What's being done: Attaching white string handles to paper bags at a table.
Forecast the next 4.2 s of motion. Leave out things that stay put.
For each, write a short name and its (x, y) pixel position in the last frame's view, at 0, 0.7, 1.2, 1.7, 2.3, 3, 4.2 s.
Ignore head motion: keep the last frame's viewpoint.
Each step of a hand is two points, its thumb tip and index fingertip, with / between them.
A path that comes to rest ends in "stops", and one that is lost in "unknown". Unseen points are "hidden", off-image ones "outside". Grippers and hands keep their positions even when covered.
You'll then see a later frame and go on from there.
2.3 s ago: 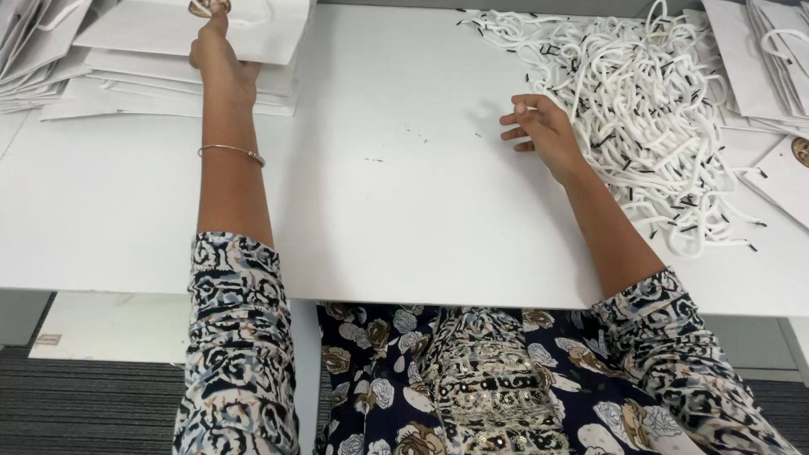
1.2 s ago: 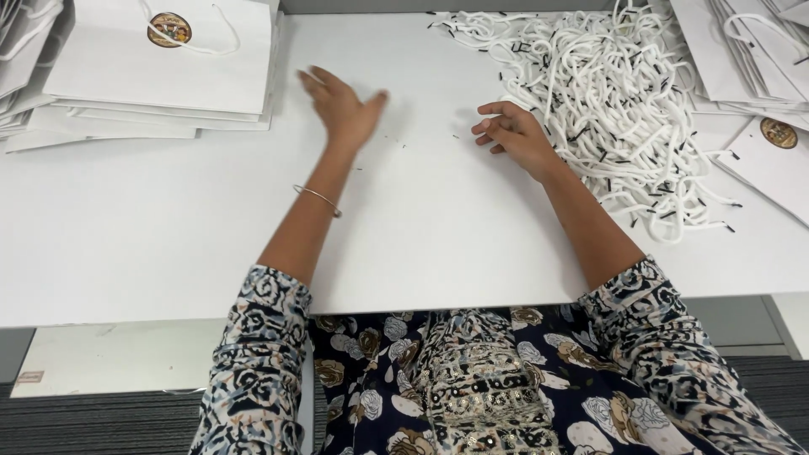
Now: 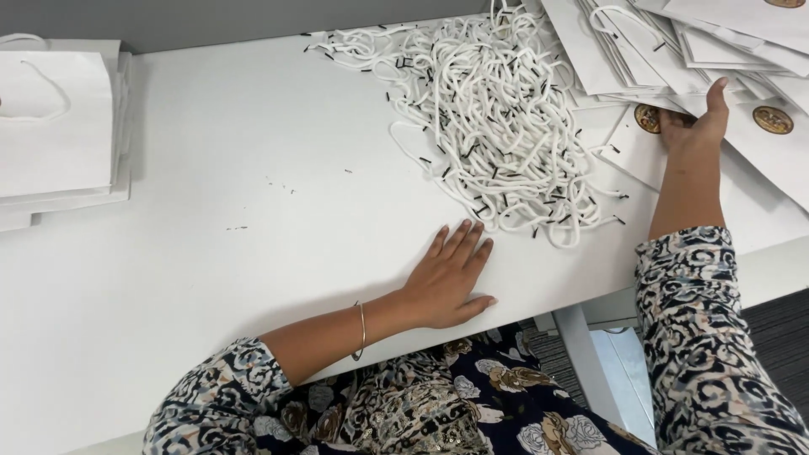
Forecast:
white paper bag with round logo: (752, 18) (752, 18) (752, 18) (738, 33) (723, 50) (407, 224) (381, 220)
flat white paper bag with round logo: (645, 145) (631, 159) stops
left hand: (491, 299)/(485, 242) (501, 291)/(498, 234) (496, 289)/(493, 232) (491, 289)/(488, 232) (496, 269)/(500, 220) (395, 263)/(345, 181) (371, 241)/(331, 168)
right hand: (728, 75)/(699, 91) (675, 102)/(668, 107) (725, 79)/(734, 82) unknown

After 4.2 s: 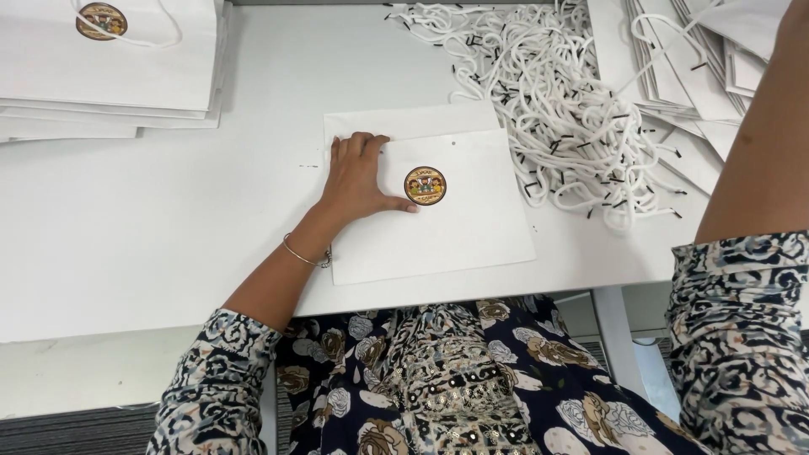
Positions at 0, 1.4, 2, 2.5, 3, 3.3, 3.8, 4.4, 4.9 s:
white string handle with black tips: hidden hidden (469, 111) (506, 116) (542, 124) (445, 185) (433, 198) (436, 195) (426, 193)
left hand: (414, 216)/(385, 138) (429, 210)/(455, 185) (396, 135)/(399, 161) (417, 160)/(405, 186) (407, 184)/(368, 128) (407, 182)/(377, 134) (394, 164)/(380, 140) (386, 156)/(386, 152) (384, 155)/(388, 150)

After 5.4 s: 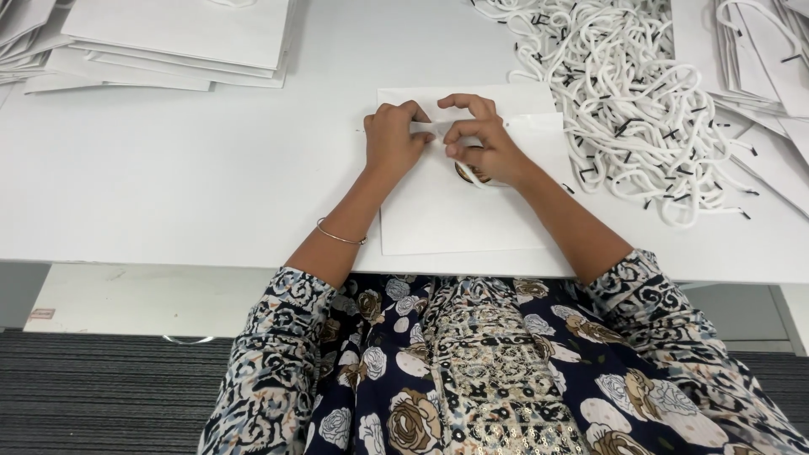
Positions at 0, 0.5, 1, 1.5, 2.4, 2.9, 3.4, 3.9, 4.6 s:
white string handle with black tips: (478, 181) (495, 120) (497, 168) (516, 175) (512, 194) (509, 199) (506, 204) (506, 205) (502, 212)
left hand: (428, 137)/(423, 126) (443, 111)/(442, 102) (480, 218)/(473, 126) (524, 197)/(489, 121) (517, 200)/(496, 124) (512, 195)/(499, 143) (485, 155)/(497, 158) (487, 154)/(496, 156) (495, 157)/(499, 152)
right hand: (445, 154)/(452, 150) (488, 96)/(470, 112) (536, 79)/(539, 95) (521, 99)/(523, 88) (515, 133)/(519, 129) (507, 147)/(518, 128) (507, 157)/(509, 141) (506, 162)/(504, 137) (511, 146)/(505, 135)

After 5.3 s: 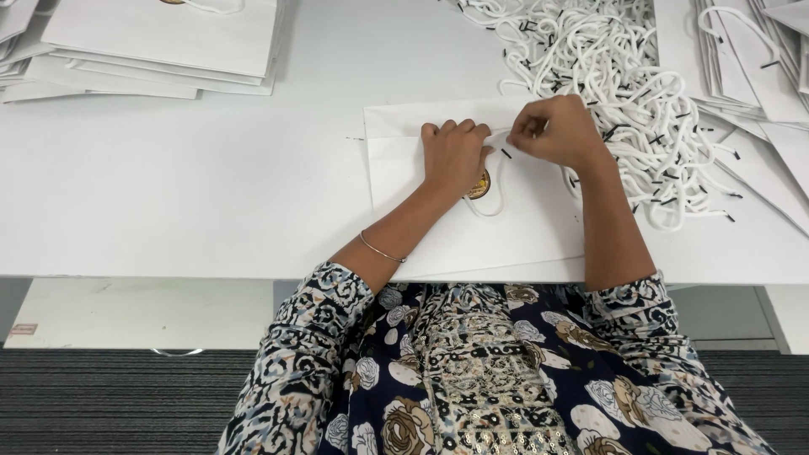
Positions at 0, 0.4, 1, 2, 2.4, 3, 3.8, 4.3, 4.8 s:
white string handle with black tips: (488, 215) (483, 207) (483, 203) (485, 205) (483, 207) (483, 200) (493, 194) (498, 200) (498, 200)
left hand: (487, 150)/(485, 140) (479, 148)/(480, 137) (479, 148)/(481, 138) (479, 152)/(484, 144) (480, 153)/(486, 145) (479, 151)/(483, 142) (469, 194)/(459, 136) (452, 157)/(454, 133) (461, 141)/(464, 140)
right hand: (512, 139)/(517, 131) (502, 144)/(506, 140) (504, 147)/(504, 138) (498, 143)/(497, 130) (505, 133)/(501, 127) (500, 138)/(518, 139) (510, 149)/(517, 156) (596, 101)/(595, 85) (605, 71)/(601, 69)

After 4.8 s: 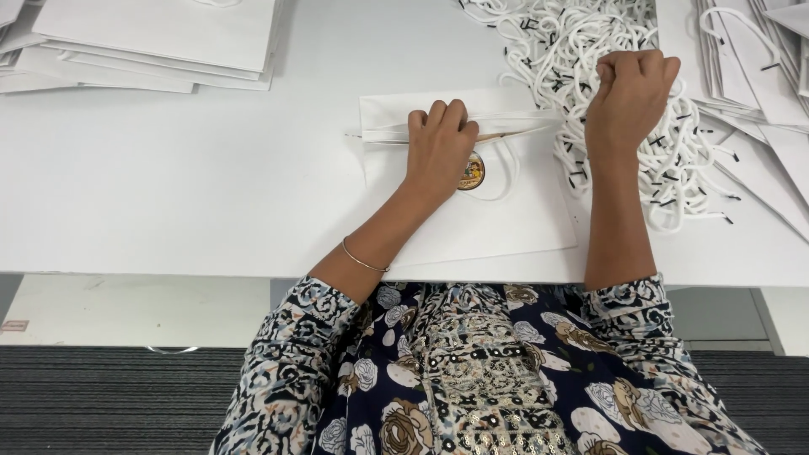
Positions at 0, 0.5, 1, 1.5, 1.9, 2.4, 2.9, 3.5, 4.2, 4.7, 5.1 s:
white string handle with black tips: (599, 86) (558, 91) (542, 107) (509, 106) (456, 103) (455, 110) (448, 113) (440, 121) (437, 99) (456, 93) (508, 41)
left hand: (462, 139)/(465, 138) (470, 144)/(475, 138) (483, 150)/(478, 160) (471, 175)/(472, 141) (475, 177)/(475, 147) (477, 174)/(475, 147) (476, 173)/(474, 151) (477, 172)/(475, 149) (480, 172)/(477, 153) (483, 177)/(483, 164) (481, 176)/(492, 142)
right hand: (608, 72)/(604, 69) (540, 79)/(537, 71) (515, 95)/(509, 85) (479, 108)/(475, 100) (439, 118)/(431, 114) (441, 127)/(427, 124) (439, 141)/(425, 124) (437, 135)/(429, 130) (431, 113)/(431, 111) (455, 93)/(449, 69) (527, 19)/(520, 18)

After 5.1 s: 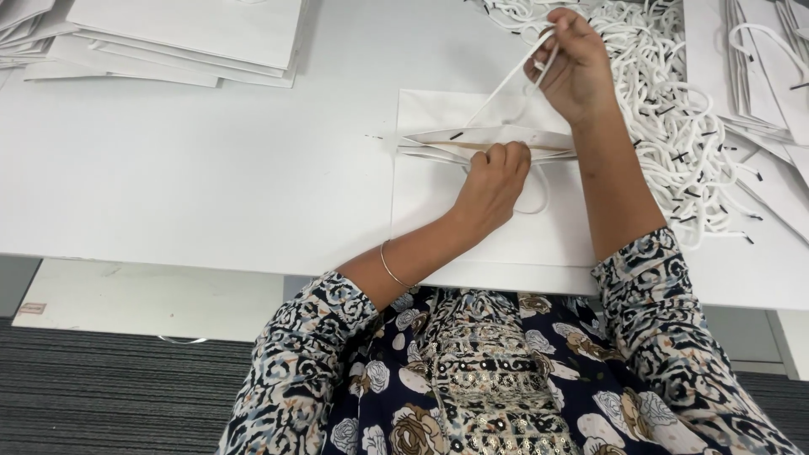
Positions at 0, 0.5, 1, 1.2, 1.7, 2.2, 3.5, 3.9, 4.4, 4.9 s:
white string handle with black tips: (537, 44) (518, 90) (513, 105) (512, 105) (509, 99) (506, 105) (493, 120) (495, 119) (496, 117) (501, 121)
right hand: (558, 23)/(551, 22) (538, 88)/(531, 73) (544, 95)/(546, 75) (546, 109)/(555, 95) (542, 127)/(541, 118) (541, 116)/(537, 103) (545, 151)/(535, 129) (539, 141)/(539, 138) (540, 117)/(534, 113) (557, 116)/(558, 91)

